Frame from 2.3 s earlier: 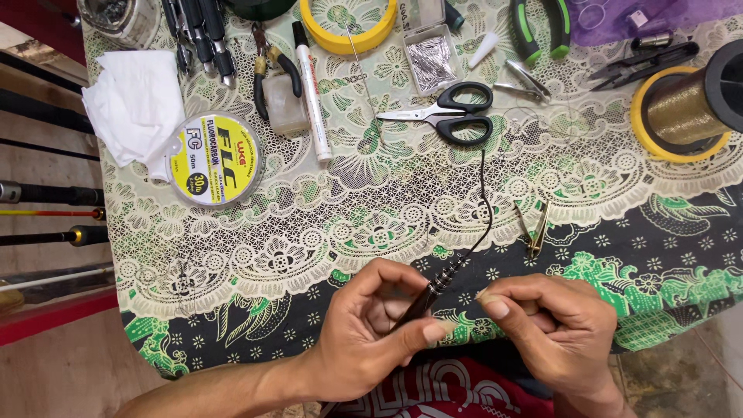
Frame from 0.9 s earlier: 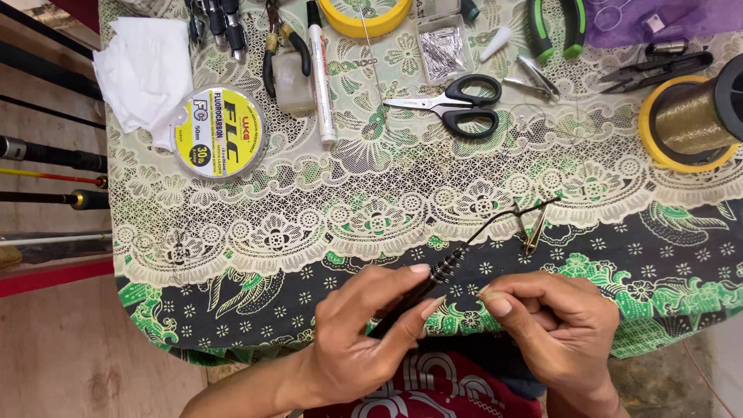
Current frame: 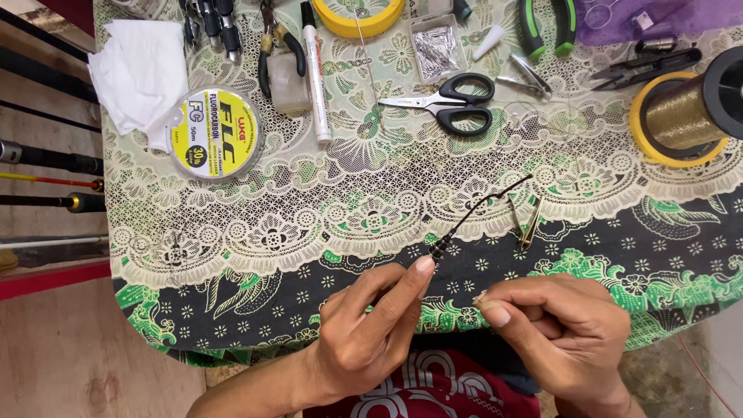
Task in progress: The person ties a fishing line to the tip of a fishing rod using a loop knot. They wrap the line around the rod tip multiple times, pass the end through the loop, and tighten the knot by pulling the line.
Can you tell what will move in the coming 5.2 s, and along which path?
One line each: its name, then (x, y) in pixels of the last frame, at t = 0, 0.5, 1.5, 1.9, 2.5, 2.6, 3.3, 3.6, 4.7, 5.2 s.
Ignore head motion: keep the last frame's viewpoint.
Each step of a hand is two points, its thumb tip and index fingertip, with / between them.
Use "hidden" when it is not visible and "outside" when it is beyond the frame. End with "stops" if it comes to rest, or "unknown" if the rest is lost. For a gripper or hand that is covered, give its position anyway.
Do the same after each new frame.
black fishing rod with cord tip: (416, 274) (415, 281) (412, 282) (413, 282) (412, 281) (413, 280) (409, 288) (410, 286) stops
left hand: (417, 278)/(422, 261) (420, 290)/(420, 265) (409, 300)/(419, 258) (407, 294)/(426, 253) (404, 291)/(427, 252) (405, 291)/(427, 248) (428, 303)/(413, 268) (423, 299)/(419, 264) (417, 298)/(421, 261) (409, 293)/(428, 257)
right hand: (487, 302)/(486, 303) (475, 298)/(475, 300) (497, 297)/(498, 294) stops

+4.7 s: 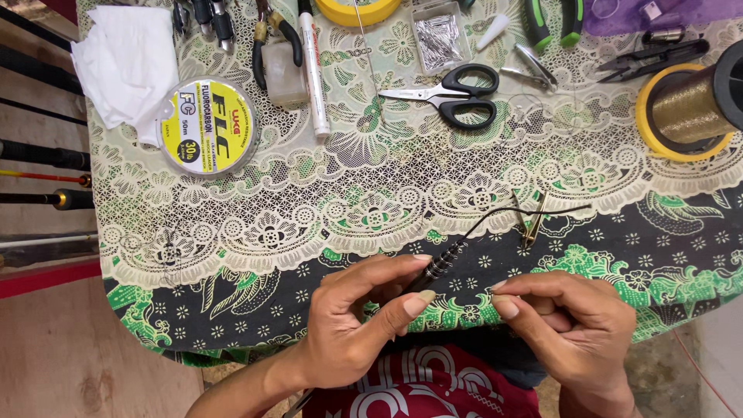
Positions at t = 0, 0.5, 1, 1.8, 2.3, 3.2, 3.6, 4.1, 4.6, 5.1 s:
left hand: (422, 301)/(425, 262) (413, 295)/(432, 257) (424, 307)/(431, 263) (425, 304)/(424, 285) (433, 310)/(416, 284) (427, 303)/(421, 286) (418, 297)/(429, 276) (426, 297)/(409, 274) (416, 293)/(418, 276) (425, 297)/(412, 276)
right hand: (498, 297)/(502, 290) (499, 296)/(501, 290) (494, 298)/(496, 291) (492, 302)/(495, 294) (497, 299)/(500, 293) (506, 291)/(510, 286) (506, 292)/(510, 286) (507, 300)/(513, 288) (510, 294)/(516, 284) (503, 302)/(509, 293)

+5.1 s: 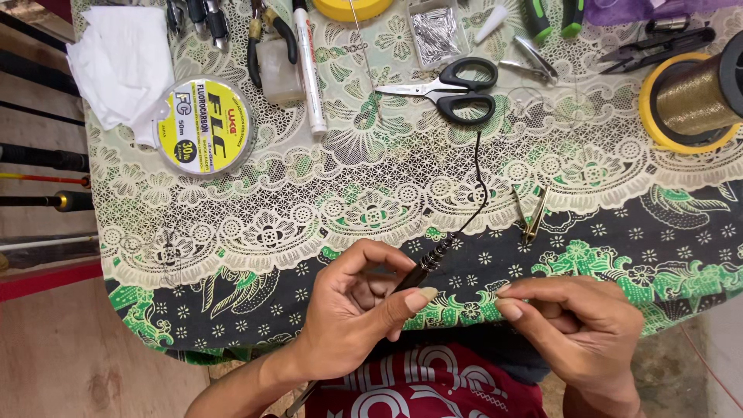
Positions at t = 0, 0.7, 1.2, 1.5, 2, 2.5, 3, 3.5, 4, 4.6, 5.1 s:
black fishing rod with cord tip: (411, 280) (415, 276) (417, 278) (413, 282) (417, 282) (424, 281) (427, 282) (421, 283) (418, 279) (383, 280) (353, 265)
fine gold fishing line: (492, 291) (502, 287) (505, 288) (506, 290) (507, 299) (502, 295) (495, 291) (489, 290) (481, 286) (445, 269) (404, 269)
left hand: (423, 296)/(410, 275) (414, 296)/(418, 272) (412, 291)/(419, 278) (430, 303)/(422, 274) (426, 296)/(420, 278) (426, 298)/(433, 275) (428, 297)/(436, 276) (432, 299)/(435, 272) (429, 296)/(430, 275) (424, 276)/(425, 275) (388, 264)/(392, 259)
right hand: (503, 300)/(509, 290) (515, 293)/(519, 285) (516, 294)/(526, 282) (515, 298)/(523, 285) (513, 309)/(521, 292) (508, 304)/(517, 286) (501, 301)/(509, 285) (496, 302)/(504, 286) (490, 295)/(498, 281) (456, 279)/(458, 267) (415, 279)/(414, 272)

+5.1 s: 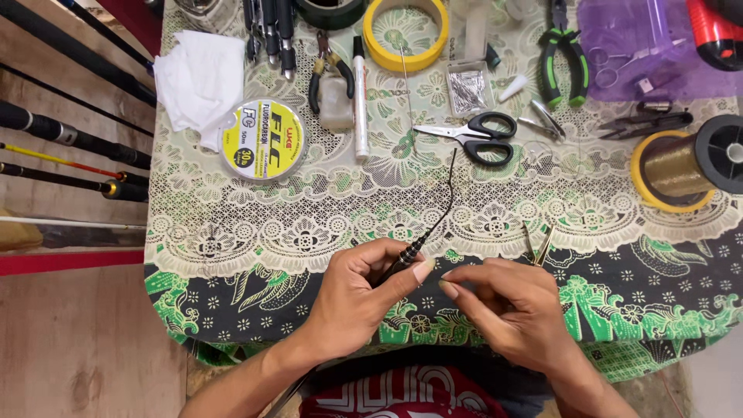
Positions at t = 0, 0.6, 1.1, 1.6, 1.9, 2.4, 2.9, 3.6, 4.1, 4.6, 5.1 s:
black fishing rod with cord tip: (395, 268) (374, 260) (365, 261) (365, 261) (364, 262) (364, 261) (362, 263) (370, 272) stops
thin metal needle: (409, 99) (409, 99) (407, 86) (345, 167) (338, 168) (336, 168) (333, 167) (395, 236) (449, 298) stops
left hand: (427, 269)/(428, 267) (404, 262)/(399, 269) (394, 261)/(398, 261) (395, 261)/(396, 265) (394, 260)/(393, 267) (392, 260)/(394, 265) (391, 260)/(393, 266) (401, 271)/(400, 273) stops
right hand: (447, 286)/(447, 280) (430, 125)/(439, 119) (407, 96)/(415, 105) (333, 163)/(341, 169) (324, 167)/(332, 170) (321, 166)/(329, 167) (318, 166)/(326, 169) (483, 247)/(488, 252) (450, 298)/(458, 293) stops

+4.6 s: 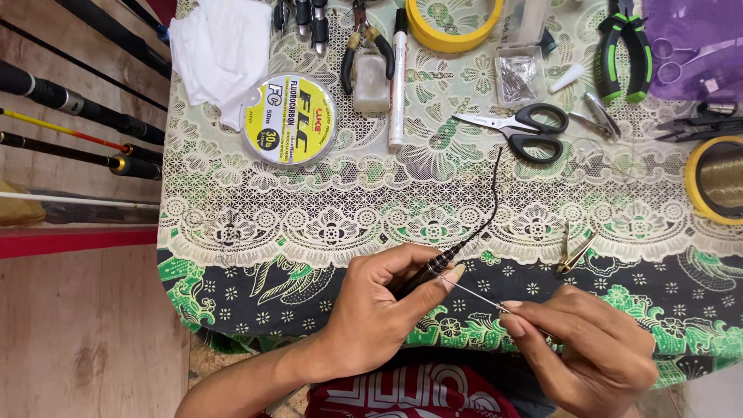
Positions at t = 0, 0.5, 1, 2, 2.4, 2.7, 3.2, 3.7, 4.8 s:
black fishing rod with cord tip: (417, 278) (416, 278) (416, 279) (424, 290) (422, 285) (423, 286) (420, 287) (430, 293) (518, 293)
thin metal needle: (497, 305) (498, 306) (497, 305) (390, 167) (373, 155) (371, 157) (368, 158) (403, 167) (655, 318)
left hand: (456, 278)/(446, 280) (454, 280)/(446, 281) (453, 280)/(445, 280) (460, 288)/(456, 290) (458, 286)/(454, 288) (458, 285)/(455, 287) (457, 283)/(454, 286) (472, 291)/(464, 293) (556, 291)/(550, 295)
right hand: (506, 309)/(515, 305) (508, 309)/(517, 304) (506, 309)/(516, 306) (379, 166)/(385, 170) (368, 157)/(372, 165) (366, 158)/(372, 165) (364, 159)/(370, 165) (396, 165)/(400, 169) (655, 326)/(658, 321)

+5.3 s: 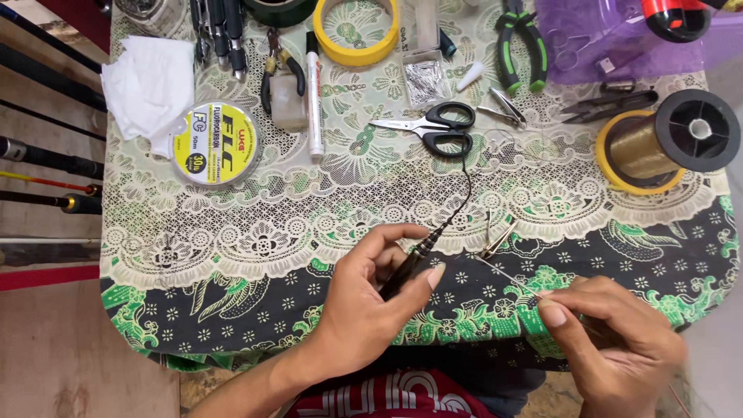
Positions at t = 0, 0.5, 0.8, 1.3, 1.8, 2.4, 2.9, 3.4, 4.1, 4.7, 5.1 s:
black fishing rod with cord tip: (401, 275) (400, 277) (397, 280) (395, 280) (396, 281) (395, 282) (396, 280) (393, 278) (388, 270) (372, 288) (367, 290)
thin metal needle: (528, 288) (508, 303) (487, 297) (485, 297) (487, 295) (481, 291) (485, 297) (480, 294) (554, 198) (305, 165) (276, 164)
left hand: (436, 273)/(429, 239) (424, 289)/(397, 226) (419, 284)/(397, 230) (419, 283)/(398, 229) (418, 282)/(396, 230) (419, 285)/(397, 231) (419, 284)/(390, 230) (417, 283)/(387, 228) (389, 281)/(387, 239) (391, 306)/(372, 245) (385, 305)/(369, 248)
right hand: (547, 298)/(548, 295) (523, 310)/(526, 303) (499, 302)/(509, 296) (496, 302)/(506, 298) (499, 301)/(508, 296) (492, 297)/(500, 291) (496, 303)/(504, 296) (490, 301)/(497, 294) (557, 213)/(560, 227) (301, 166)/(308, 173) (269, 165)/(279, 173)

